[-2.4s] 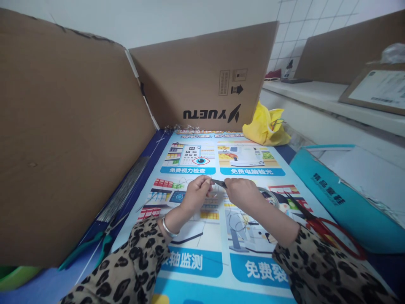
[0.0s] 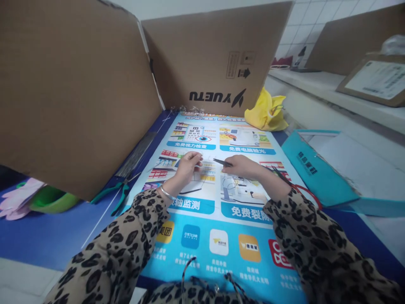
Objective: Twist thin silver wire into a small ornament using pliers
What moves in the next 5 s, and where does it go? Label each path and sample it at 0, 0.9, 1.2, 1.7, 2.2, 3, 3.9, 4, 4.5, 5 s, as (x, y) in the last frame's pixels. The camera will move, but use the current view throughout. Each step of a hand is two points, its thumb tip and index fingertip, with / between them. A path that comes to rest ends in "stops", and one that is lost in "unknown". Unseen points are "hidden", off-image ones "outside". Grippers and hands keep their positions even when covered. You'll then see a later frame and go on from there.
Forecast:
thin silver wire ornament: (204, 165) (207, 162) (205, 161) (207, 163) (207, 162) (206, 163) (208, 161) (209, 161) (213, 165) (207, 160)
left hand: (203, 155)/(202, 156) (203, 157)/(202, 160) (202, 156)/(201, 159) (203, 157)/(203, 160) (204, 158)/(203, 161) (203, 158)/(204, 162) (206, 158)/(208, 157) (206, 158)/(208, 159) (210, 161)/(209, 167) (203, 156)/(204, 156)
right hand: (223, 170)/(226, 171) (237, 164)/(235, 164) (228, 158)/(226, 160) (225, 165)/(226, 167) (223, 165)/(224, 167) (222, 165)/(223, 165) (222, 160)/(226, 162) (221, 161)/(225, 163) (220, 165)/(223, 168) (216, 161)/(222, 167)

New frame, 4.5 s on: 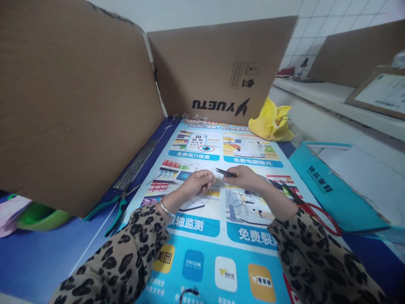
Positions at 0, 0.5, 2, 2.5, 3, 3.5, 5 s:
thin silver wire ornament: (217, 179) (211, 173) (213, 177) (215, 177) (213, 178) (211, 172) (211, 175)
left hand: (214, 175)/(213, 182) (206, 169)/(207, 169) (210, 173)/(208, 168) (211, 174)/(212, 175) (210, 174)/(209, 177) (208, 172)/(207, 174) (211, 174)/(210, 178)
right hand: (224, 179)/(228, 182) (220, 174)/(226, 180) (219, 175)/(225, 182) (219, 174)/(226, 181) (218, 176)/(223, 182) (225, 171)/(225, 171) (225, 174)/(222, 173)

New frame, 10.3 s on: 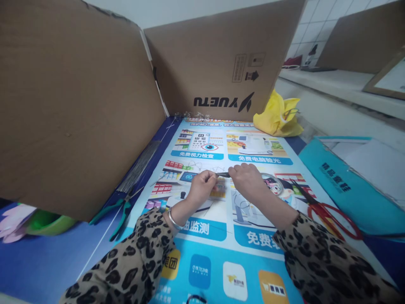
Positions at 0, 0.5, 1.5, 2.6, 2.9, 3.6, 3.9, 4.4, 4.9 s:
thin silver wire ornament: (217, 175) (218, 176) (216, 175) (215, 177) (216, 178) (220, 184) (220, 182) stops
right hand: (235, 175)/(233, 175) (235, 175)/(233, 176) (234, 176)/(231, 178) (222, 176)/(224, 179) (222, 176)/(224, 178) (224, 175)/(223, 173) (224, 178)/(220, 177) (222, 180)/(220, 180) (221, 176)/(223, 179)

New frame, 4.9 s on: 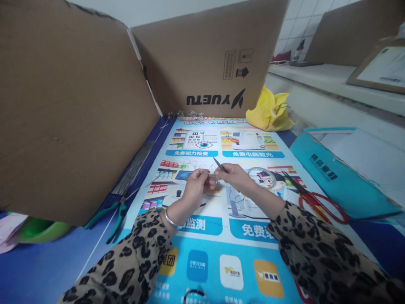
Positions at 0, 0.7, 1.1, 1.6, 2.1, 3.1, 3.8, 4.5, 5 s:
left hand: (211, 172)/(208, 173) (216, 176)/(211, 178) (218, 180)/(214, 179) (214, 173)/(213, 176) (213, 172)/(212, 177) (213, 173)/(212, 176) (216, 175)/(213, 176) (218, 179)/(212, 179) (214, 184)/(214, 177)

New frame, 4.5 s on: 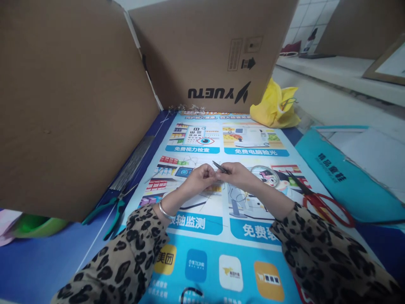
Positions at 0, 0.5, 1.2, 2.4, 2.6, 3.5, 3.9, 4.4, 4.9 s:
dark needle-nose pliers: (221, 168) (220, 168) (220, 167) (220, 168) (220, 167) (221, 167) (220, 168) (225, 160) (222, 166)
thin silver wire ornament: (215, 176) (216, 178) (216, 178) (217, 179) (217, 179) (215, 178) (214, 177) (212, 172) (209, 170)
left hand: (220, 178)/(213, 177) (216, 182)/(215, 175) (215, 181)/(216, 175) (214, 182)/(216, 178) (213, 181)/(216, 177) (216, 173)/(215, 176) (213, 169)/(212, 172) (208, 163)/(207, 166) (202, 160)/(203, 161)
right hand: (217, 175)/(220, 178) (217, 176)/(220, 178) (217, 175)/(219, 176) (217, 176)/(220, 178) (218, 176)/(220, 177) (217, 178)/(218, 174) (217, 178)/(217, 175) (219, 166)/(217, 165) (216, 171)/(217, 175)

